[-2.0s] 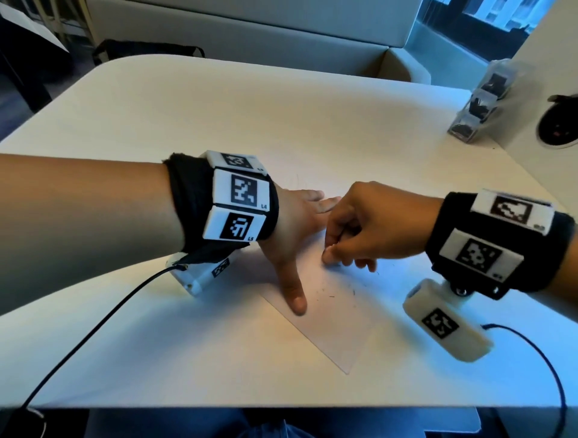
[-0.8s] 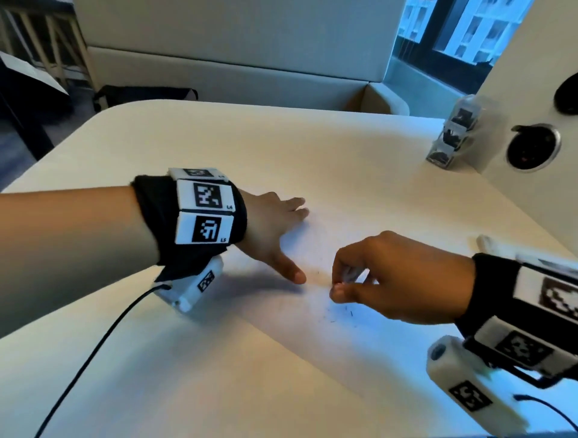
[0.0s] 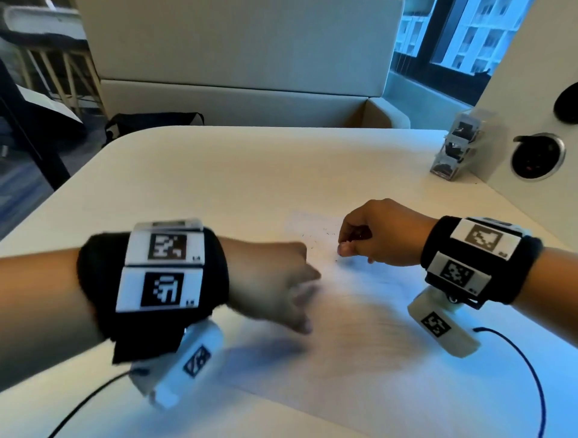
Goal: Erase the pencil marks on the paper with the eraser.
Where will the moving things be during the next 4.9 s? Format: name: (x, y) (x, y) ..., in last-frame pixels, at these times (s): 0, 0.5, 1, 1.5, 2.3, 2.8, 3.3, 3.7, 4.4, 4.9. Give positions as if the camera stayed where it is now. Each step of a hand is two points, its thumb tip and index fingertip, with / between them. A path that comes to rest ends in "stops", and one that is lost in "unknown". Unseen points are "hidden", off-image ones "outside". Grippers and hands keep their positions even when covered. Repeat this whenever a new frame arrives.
small eraser: (341, 251) (311, 242) (294, 263) (299, 265) (310, 252) (305, 267) (318, 247) (320, 244) (319, 258) (325, 248)
left hand: (316, 325)/(314, 278) (291, 301)/(310, 226) (293, 304)/(323, 247) (290, 301)/(317, 232) (289, 303)/(307, 221) stops
right hand: (336, 248)/(341, 246) (307, 238)/(312, 237) (290, 258)/(302, 256) (296, 259)/(304, 259) (305, 248)/(316, 250) (302, 262)/(313, 262) (312, 244)/(323, 245) (314, 240)/(326, 244) (313, 253)/(325, 255) (320, 245)/(332, 247)

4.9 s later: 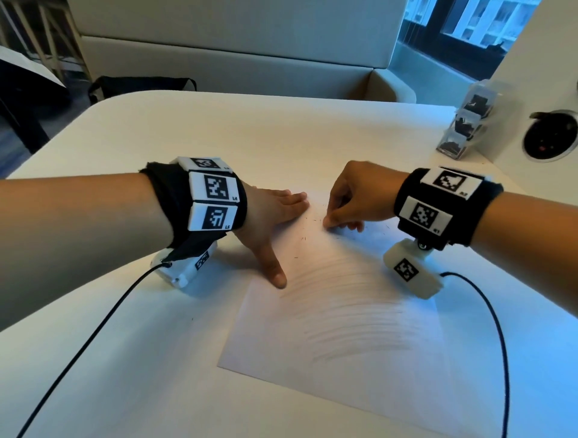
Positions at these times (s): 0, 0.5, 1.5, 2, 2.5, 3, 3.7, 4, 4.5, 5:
small eraser: (326, 226) (322, 244) (318, 249) (318, 229) (291, 266) (298, 245) (303, 256) (308, 244) (310, 251) (315, 254)
left hand: (286, 282)/(305, 196) (283, 283)/(304, 196) (284, 282)/(304, 195) (285, 281)/(304, 196) (290, 287)/(318, 238) (287, 288)/(315, 219) (284, 285)/(306, 202) (283, 285)/(305, 198) stops
right hand: (320, 223)/(333, 226) (319, 238)/(330, 238) (315, 244)/(325, 243) (314, 224)/(325, 226) (287, 262)/(296, 260) (291, 243)/(302, 243) (297, 251)/(307, 251) (302, 243)/(311, 243) (306, 246)/(317, 246) (310, 249)/(320, 250)

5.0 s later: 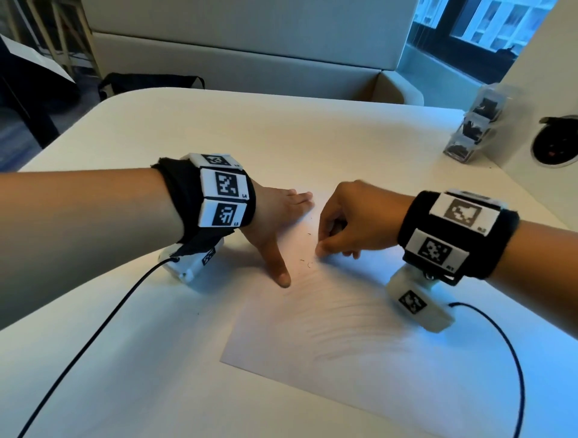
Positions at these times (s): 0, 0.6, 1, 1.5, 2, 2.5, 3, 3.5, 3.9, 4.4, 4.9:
small eraser: (320, 253) (331, 239) (326, 258) (333, 243) (324, 264) (339, 235) (330, 263) (348, 235) (329, 262) (339, 244) (330, 269)
right hand: (316, 248)/(325, 249) (326, 234)/(336, 236) (322, 251)/(332, 251) (328, 239)/(338, 240) (323, 256)/(332, 256) (334, 232)/(344, 233) (327, 258)/(338, 258) (341, 230)/(353, 233) (327, 255)/(337, 256) (334, 241)/(345, 242) (328, 264)/(339, 264)

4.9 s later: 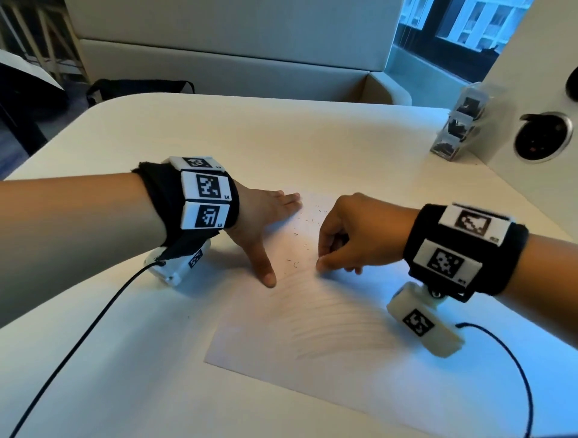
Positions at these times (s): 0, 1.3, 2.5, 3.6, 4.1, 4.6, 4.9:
small eraser: (320, 268) (357, 208) (331, 259) (349, 239) (338, 271) (356, 241) (348, 241)
left hand: (274, 282)/(297, 196) (291, 277)/(304, 188) (315, 298)/(333, 210) stops
right hand: (318, 263)/(329, 263) (349, 213)/(350, 210) (328, 253)/(337, 253) (343, 237)/(353, 239) (336, 266)/(344, 266) (352, 237)/(360, 238) (343, 239)/(353, 241)

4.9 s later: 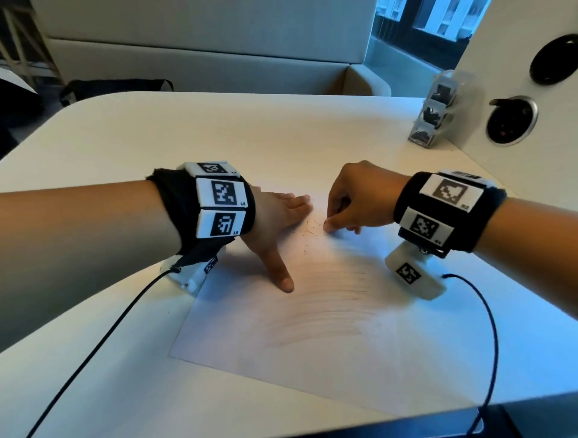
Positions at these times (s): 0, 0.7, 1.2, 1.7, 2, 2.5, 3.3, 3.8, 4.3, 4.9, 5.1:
white sheet of paper with pencil marks: (294, 290) (294, 290) (294, 290) (294, 290) (294, 290) (294, 290) (279, 290) stops
small eraser: (327, 228) (314, 235) (315, 261) (333, 234) (335, 231) (329, 256) (339, 226) (336, 227) (330, 254) (340, 259) (344, 227)
left hand: (293, 286)/(309, 199) (291, 285)/(309, 199) (290, 286)/(308, 197) (290, 287)/(307, 199) (290, 287)/(307, 200) (287, 286)/(307, 198) (277, 286)/(303, 198) (321, 287)/(331, 202) stops
right hand: (322, 227)/(332, 228) (310, 232)/(318, 234) (314, 256)/(323, 255) (328, 234)/(336, 235) (330, 228)/(339, 228) (326, 254)/(336, 251) (336, 224)/(340, 221) (331, 224)/(335, 221) (327, 248)/(333, 246) (337, 256)/(341, 253) (339, 224)/(345, 224)

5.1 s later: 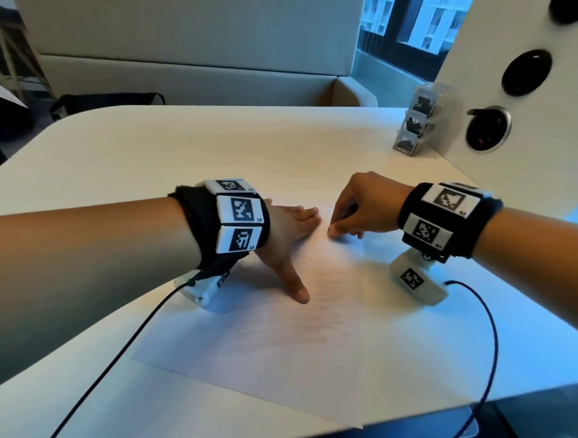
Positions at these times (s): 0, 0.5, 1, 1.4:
small eraser: (331, 235) (334, 269) (339, 254) (343, 255)
right hand: (326, 232)/(332, 232) (331, 265)/(334, 263) (334, 253)/(337, 251) (336, 253)/(341, 251)

